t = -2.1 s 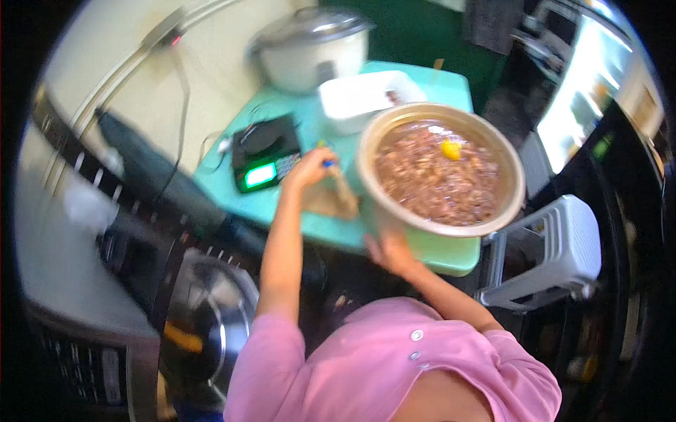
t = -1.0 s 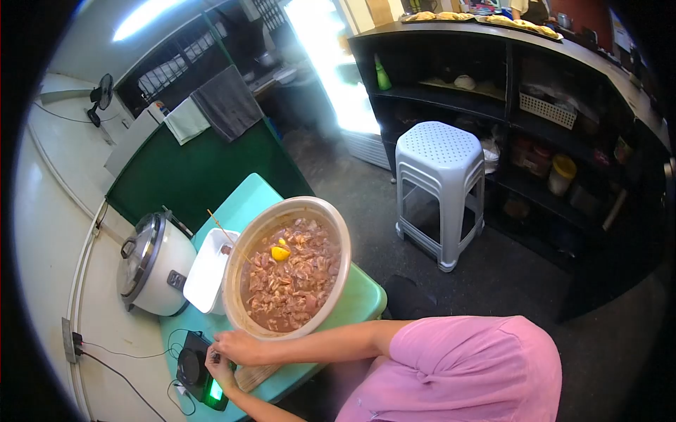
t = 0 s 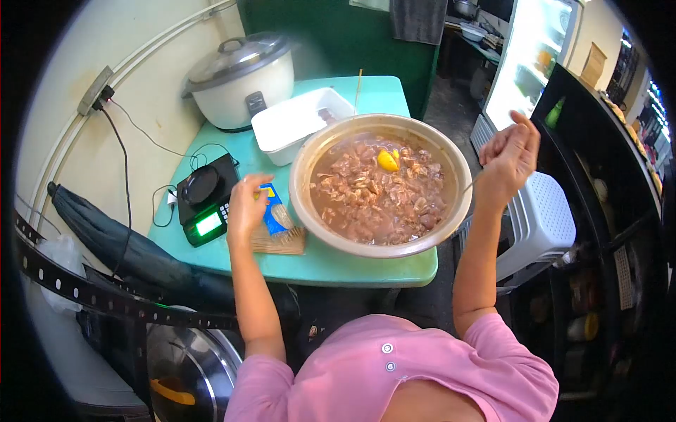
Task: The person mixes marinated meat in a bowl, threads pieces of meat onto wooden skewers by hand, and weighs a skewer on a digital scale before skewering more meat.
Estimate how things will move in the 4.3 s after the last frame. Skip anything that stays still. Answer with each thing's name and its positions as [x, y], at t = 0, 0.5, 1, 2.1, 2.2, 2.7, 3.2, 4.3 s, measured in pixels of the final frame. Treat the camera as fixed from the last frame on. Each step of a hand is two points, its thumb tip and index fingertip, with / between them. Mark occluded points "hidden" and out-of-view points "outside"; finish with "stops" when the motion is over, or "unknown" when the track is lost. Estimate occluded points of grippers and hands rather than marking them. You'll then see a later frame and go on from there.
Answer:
wooden skewer: [481, 174] [410, 99] [392, 109] [396, 106] [396, 105] [397, 107] [395, 110] [376, 122]
left hand: [262, 191]/[269, 176] [344, 156]/[342, 149] [352, 146]/[348, 144] [387, 225]/[387, 213] [390, 223]/[390, 214] [381, 214]/[384, 208] [348, 144]/[354, 138] [335, 143]/[332, 144]
right hand: [523, 124]/[509, 111] [410, 100]/[411, 84] [396, 115]/[394, 107] [402, 117]/[399, 106] [402, 117]/[399, 106] [404, 116]/[402, 107] [402, 118]/[400, 111] [389, 132]/[382, 127]

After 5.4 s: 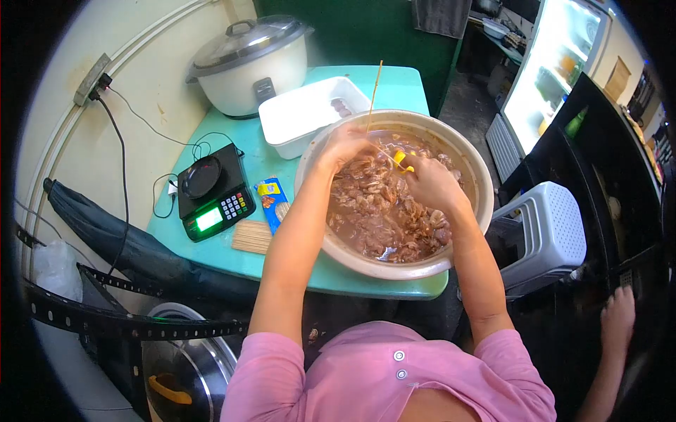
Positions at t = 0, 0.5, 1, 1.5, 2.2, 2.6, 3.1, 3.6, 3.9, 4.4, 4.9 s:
wooden skewer: [393, 159] [399, 157] [392, 156] [390, 158] [391, 156] [392, 152] [381, 154] [390, 143] [387, 138] [393, 126] [401, 118]
smooth pink piece of marinated meat: [361, 148] [364, 148] [360, 146] [362, 145] [368, 142] [374, 140] [354, 128] [390, 135] [389, 133] [404, 138] [409, 132]
left hand: [370, 139]/[368, 132] [372, 139]/[376, 135] [363, 128]/[367, 128] [367, 128]/[370, 126] [372, 128]/[376, 124] [380, 128]/[384, 124] [358, 117]/[361, 114] [387, 127]/[390, 123] [385, 126]/[388, 122] [402, 135]/[408, 130] [384, 129]/[388, 120]
right hand: [412, 171]/[407, 164] [416, 167]/[410, 160] [410, 167]/[406, 160] [402, 169]/[398, 161] [402, 165]/[400, 159] [401, 159]/[397, 152] [399, 174]/[398, 178] [399, 159]/[398, 160] [402, 157]/[402, 165] [408, 155]/[402, 154] [417, 146]/[412, 147]

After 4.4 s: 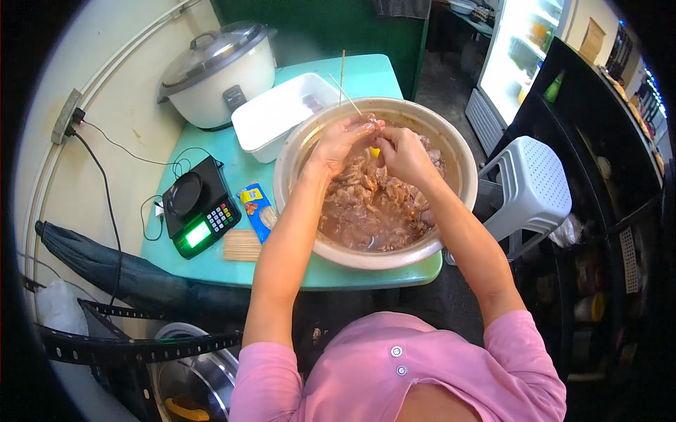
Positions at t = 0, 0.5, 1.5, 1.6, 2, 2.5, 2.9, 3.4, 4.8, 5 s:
wooden skewer: [361, 114] [368, 105] [366, 109] [365, 110] [365, 114] [366, 113] [364, 112] [365, 110] [372, 105] [373, 106]
left hand: [371, 122]/[377, 116] [353, 119]/[356, 109] [342, 114]/[348, 118] [347, 119]/[350, 122] [338, 115]/[342, 117] [355, 136]/[347, 134] [363, 141]/[356, 140] [346, 128]/[344, 124] [358, 117]/[359, 121] [348, 114]/[351, 117]
right hand: [380, 141]/[374, 141] [389, 131]/[384, 132] [390, 135]/[386, 134] [389, 136]/[385, 135] [390, 137]/[384, 138] [392, 135]/[389, 138] [391, 139]/[386, 137] [392, 138]/[388, 138] [396, 132]/[392, 133] [397, 132]/[394, 133]

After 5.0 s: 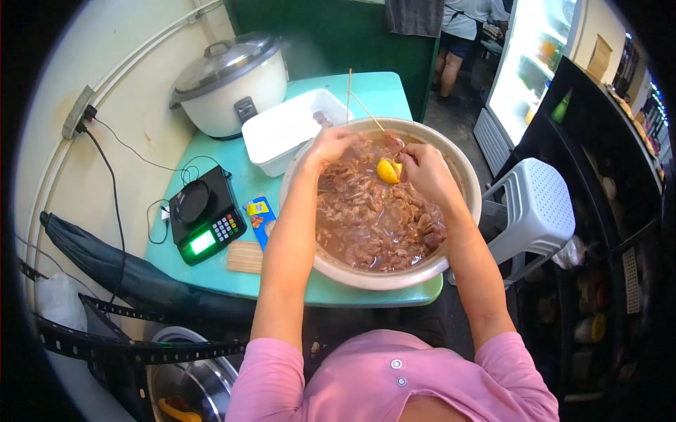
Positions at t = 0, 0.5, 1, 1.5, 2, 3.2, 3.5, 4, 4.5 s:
wooden skewer: [381, 128] [382, 128] [382, 130] [378, 130] [375, 142] [368, 150] [372, 167] [374, 174] [374, 172]
smooth pink piece of marinated meat: [393, 141] [393, 141] [393, 142] [391, 144] [387, 151] [386, 160] [398, 182] stops
folded brownish piece of marinated meat: hidden hidden [372, 203] [351, 173] [346, 164] [329, 156] stops
left hand: [357, 134]/[359, 137] [358, 169]/[363, 160] [365, 191]/[370, 185] [357, 158]/[357, 158] [349, 152]/[355, 148] [332, 141]/[335, 135] [326, 139]/[328, 135] [330, 141]/[329, 137] [332, 141]/[328, 135]
right hand: [404, 155]/[400, 155] [404, 155]/[399, 152] [405, 152]/[403, 155] [401, 158]/[399, 157] [401, 162]/[397, 165] [401, 168]/[397, 169] [414, 191]/[410, 190] stops

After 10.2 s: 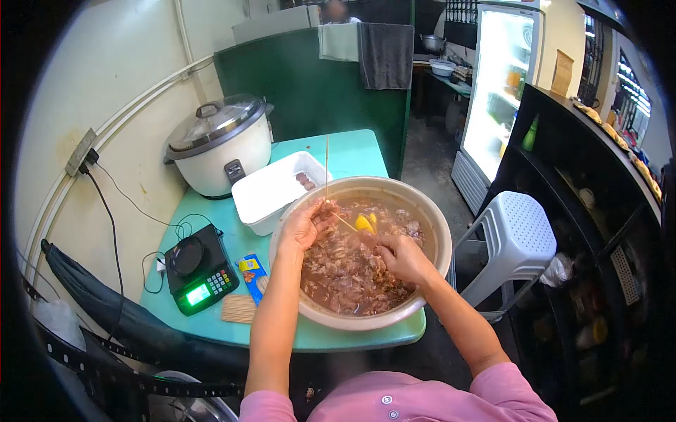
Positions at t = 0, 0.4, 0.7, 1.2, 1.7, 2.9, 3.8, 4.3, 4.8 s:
wooden skewer: [356, 230] [357, 228] [355, 221] [351, 207] [357, 205] [359, 206] [380, 189] [274, 237] [374, 165]
smooth pink piece of marinated meat: [370, 241] [370, 237] [369, 233] [370, 228] [374, 223] [376, 225] [387, 205] [298, 280] [381, 182]
folded brownish piece of marinated meat: [324, 214] [334, 215] [343, 215] [357, 214] [361, 211] [366, 214] [380, 188] [275, 237] [374, 164]
left hand: [318, 196]/[325, 195] [329, 197]/[337, 198] [336, 199]/[344, 198] [351, 201]/[358, 202] [354, 199]/[362, 202] [368, 213]/[369, 207] [351, 264]/[351, 254] [356, 254]/[350, 252] [357, 255]/[356, 248]
right hand: [381, 245]/[374, 241] [379, 244]/[374, 241] [380, 243]/[376, 240] [382, 239]/[378, 240] [383, 234]/[378, 237] [381, 235]/[377, 236] [390, 218]/[383, 223] [340, 326]/[321, 340] [381, 190]/[375, 195]

